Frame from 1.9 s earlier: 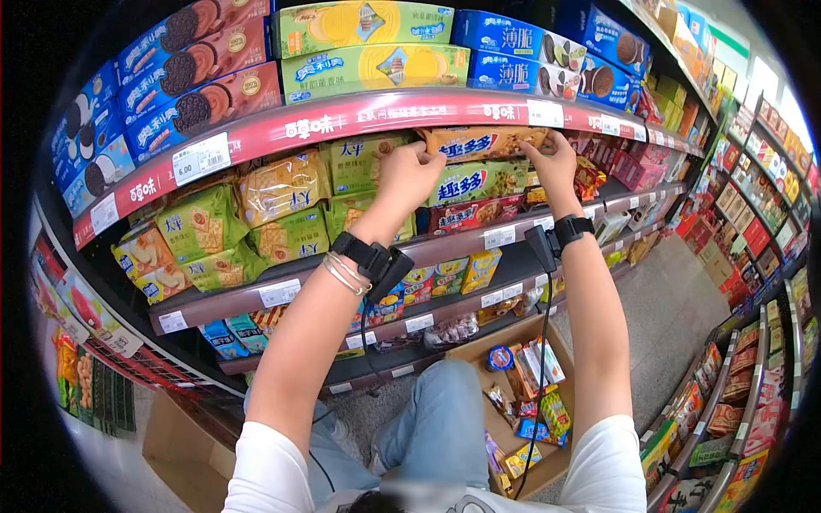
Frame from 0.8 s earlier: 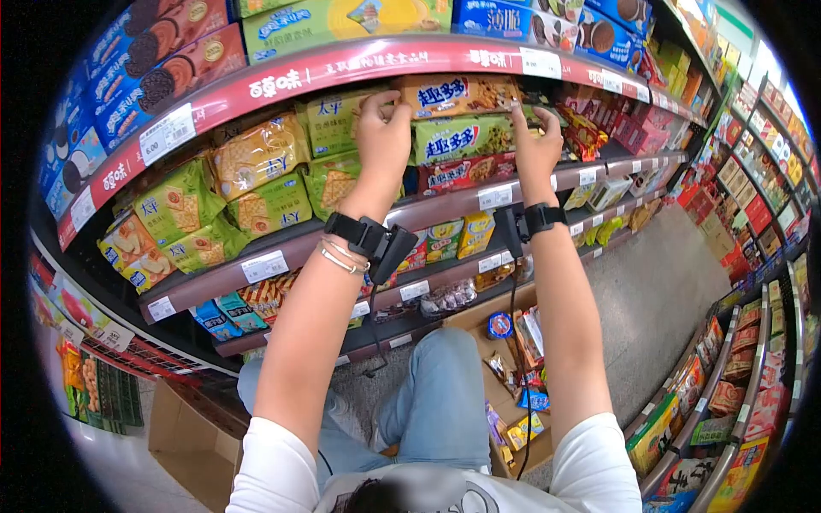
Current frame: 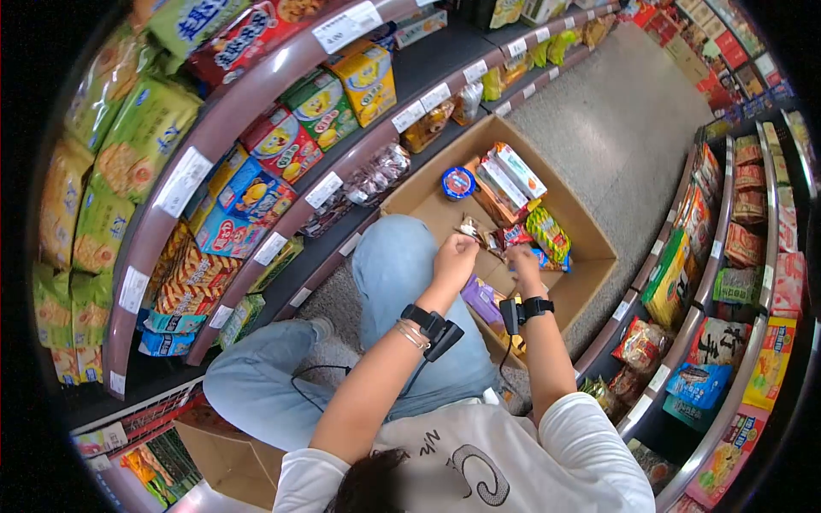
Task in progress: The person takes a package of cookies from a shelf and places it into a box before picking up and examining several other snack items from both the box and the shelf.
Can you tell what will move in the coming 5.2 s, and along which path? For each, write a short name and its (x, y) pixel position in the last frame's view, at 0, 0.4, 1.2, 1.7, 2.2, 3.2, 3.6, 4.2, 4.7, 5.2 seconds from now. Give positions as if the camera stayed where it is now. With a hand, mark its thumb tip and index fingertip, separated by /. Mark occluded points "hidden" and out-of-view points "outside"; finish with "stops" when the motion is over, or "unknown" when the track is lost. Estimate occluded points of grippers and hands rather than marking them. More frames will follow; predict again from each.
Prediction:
purple Franzzi cookie pack: (484, 300) (483, 297) (476, 293) (488, 291) (506, 248) (293, 312) (274, 313) (285, 318) (281, 308) (276, 305)
left hand: (476, 244)/(471, 242) (477, 249)/(473, 247) (480, 250)/(476, 247) (479, 249)/(478, 245) (458, 250)/(465, 257) (289, 342)/(288, 304) (241, 313)/(242, 303) (253, 310)/(244, 300) (290, 309)/(252, 296) (290, 334)/(279, 292)
right hand: (507, 246)/(508, 248) (503, 291)/(502, 293) (474, 303)/(483, 290) (489, 286)/(491, 282) (557, 243)/(550, 236) (300, 273)/(305, 255) (307, 291)/(309, 282) (300, 320)/(295, 296) (291, 329)/(283, 304) (290, 334)/(282, 302)

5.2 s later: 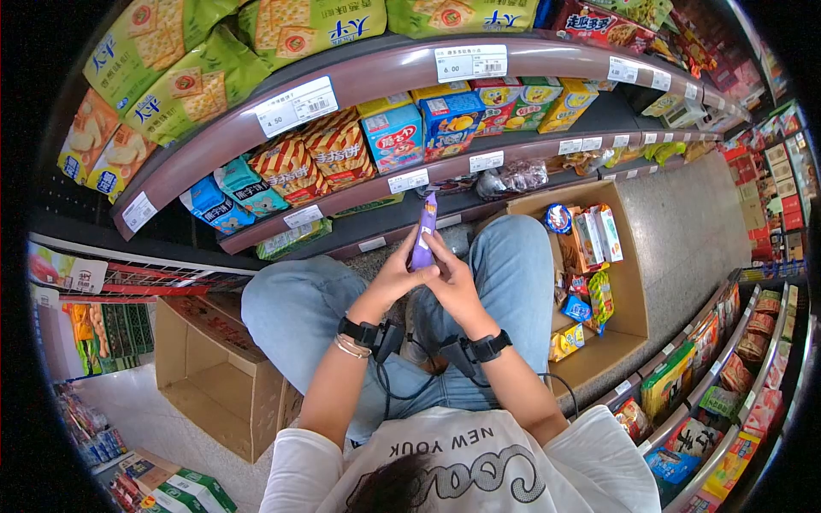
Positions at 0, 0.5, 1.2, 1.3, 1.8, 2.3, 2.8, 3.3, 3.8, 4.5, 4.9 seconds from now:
purple Franzzi cookie pack: (425, 233) (429, 235) (442, 245) (442, 246) (443, 244) (461, 242) (444, 281) (422, 243) (438, 235) (464, 254) (510, 272)
left hand: (437, 268)/(423, 224) (391, 229)/(398, 231) (395, 230)/(399, 237) (394, 230)/(401, 238) (365, 223)/(399, 234) (414, 245)/(409, 221) (441, 284)/(445, 268) (395, 231)/(400, 221) (390, 228)/(395, 222) (415, 248)/(416, 234) (453, 257)/(450, 242)
right hand: (420, 270)/(426, 234) (486, 230)/(495, 222) (500, 225)/(488, 230) (501, 225)/(488, 230) (496, 231)/(494, 229) (502, 235)/(516, 211) (447, 259)/(451, 242) (461, 266)/(467, 251) (489, 239)/(493, 228) (509, 249)/(517, 229) (552, 265)/(560, 247)

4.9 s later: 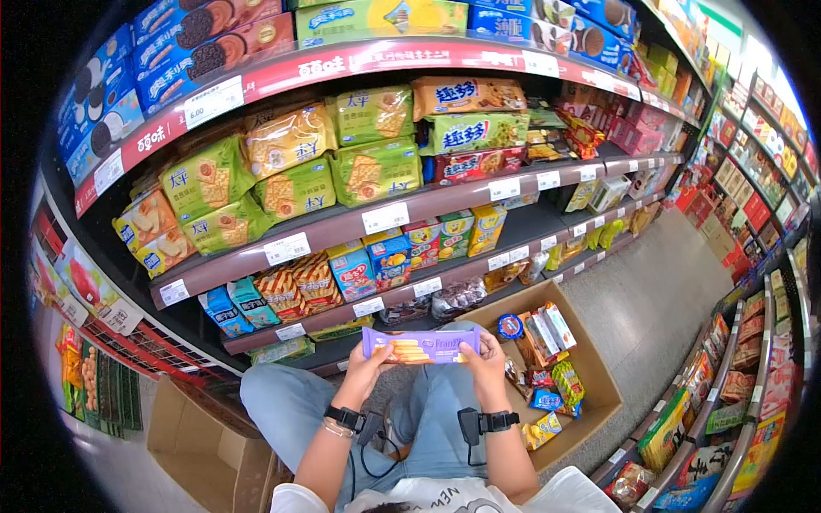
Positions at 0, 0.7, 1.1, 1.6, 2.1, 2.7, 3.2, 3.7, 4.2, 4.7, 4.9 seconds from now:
purple Franzzi cookie pack: (421, 346) (557, 225) (578, 161) (565, 129) (551, 133) (545, 135) stops
left hand: (389, 346)/(389, 338) (519, 228)/(506, 230) (551, 170)/(547, 182) (566, 155)/(532, 136) (559, 147)/(523, 136) (562, 158)/(523, 140) (549, 203)/(548, 207) (534, 336)/(533, 336) (530, 363)/(528, 364) (527, 369)/(523, 370) (529, 364)/(527, 363)
right hand: (464, 344)/(471, 332) (591, 229)/(596, 222) (585, 170)/(605, 161) (568, 137)/(583, 128) (553, 145)/(573, 134) (558, 148)/(575, 140) (573, 216)/(575, 217) (542, 363)/(541, 362) (523, 429)/(532, 425) (513, 438)/(524, 433) (515, 434)/(525, 429)

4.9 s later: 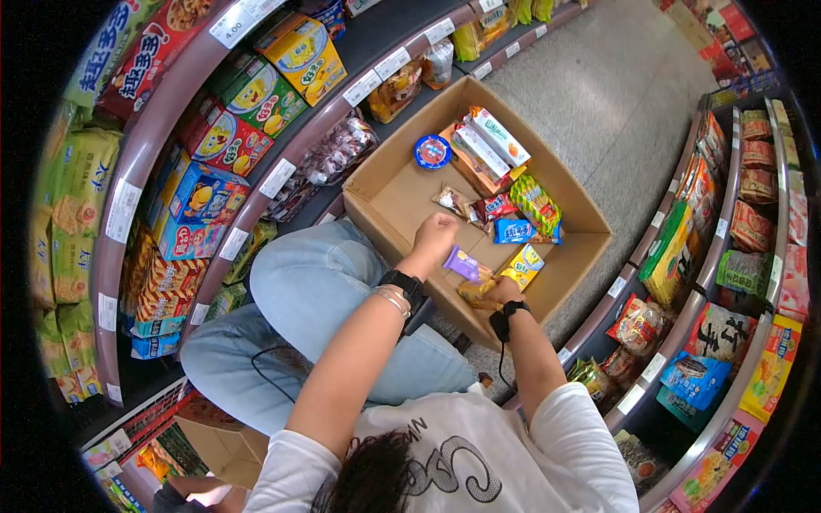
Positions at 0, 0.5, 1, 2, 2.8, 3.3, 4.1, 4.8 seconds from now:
yellow cracker pack: (480, 292) (480, 244) (260, 327) (197, 332) (198, 330) (208, 332) (202, 333) (195, 322)
left hand: (457, 224)/(457, 221) (450, 205)/(453, 202) (253, 297)/(268, 270) (209, 330)/(202, 300) (229, 333)/(226, 306) (219, 328)/(222, 306) (205, 327)/(217, 306) (206, 335)/(204, 307)
right hand: (481, 296)/(494, 283) (526, 245)/(513, 231) (318, 321)/(313, 275) (234, 346)/(235, 326) (234, 337)/(223, 311) (229, 333)/(229, 306) (229, 329)/(222, 308) (211, 323)/(207, 283)

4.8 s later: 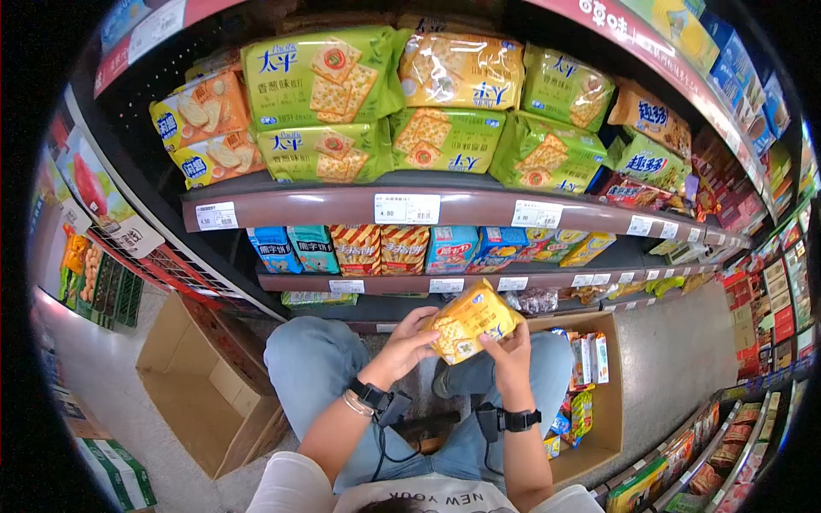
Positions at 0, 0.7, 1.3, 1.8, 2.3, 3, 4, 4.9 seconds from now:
yellow cracker pack: (471, 322) (458, 332) (592, 162) (584, 106) stops
cardboard box of snacks: (571, 391) (571, 391) (571, 391) (571, 391) (571, 391) (571, 391) (553, 396) (582, 393)
left hand: (437, 331)/(440, 310) (431, 316)/(432, 294) (558, 197)/(537, 149) (560, 123)/(543, 87) (565, 129)/(528, 75) (642, 335)/(637, 317) (585, 435)/(580, 437) (628, 420)/(625, 417)
right hand: (483, 336)/(502, 311) (497, 345)/(496, 323) (641, 201)/(645, 176) (624, 130)/(652, 116) (611, 132)/(641, 120) (677, 339)/(679, 332) (561, 473)/(556, 476) (584, 465)/(579, 464)

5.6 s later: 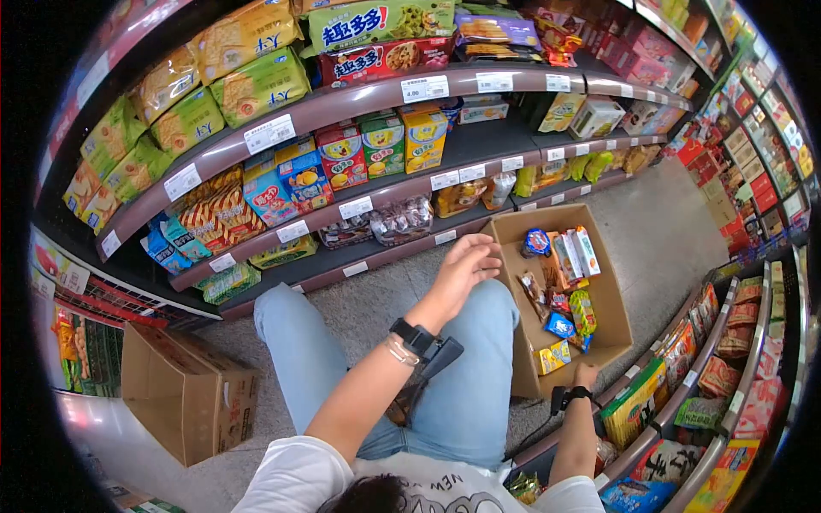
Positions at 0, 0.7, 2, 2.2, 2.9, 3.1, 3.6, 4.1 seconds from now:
cardboard box of snacks: (559, 300) (571, 278) stops
yellow biscuit carton: (553, 358) (553, 358) (564, 346) (563, 344) (609, 243) (574, 206) (384, 210) (355, 197)
left hand: (485, 248)/(491, 242) (408, 199)/(412, 195) (576, 268)/(577, 269) (575, 269)/(575, 271) (610, 247)/(599, 233) (563, 219)/(549, 196) (371, 214)/(365, 210) (338, 197)/(348, 192)
right hand: (581, 362)/(585, 362) (537, 271)/(533, 272) (551, 335)/(545, 340) (549, 333)/(543, 338) (594, 264)/(599, 255) (566, 230)/(568, 211) (395, 215)/(397, 207) (376, 194)/(374, 182)

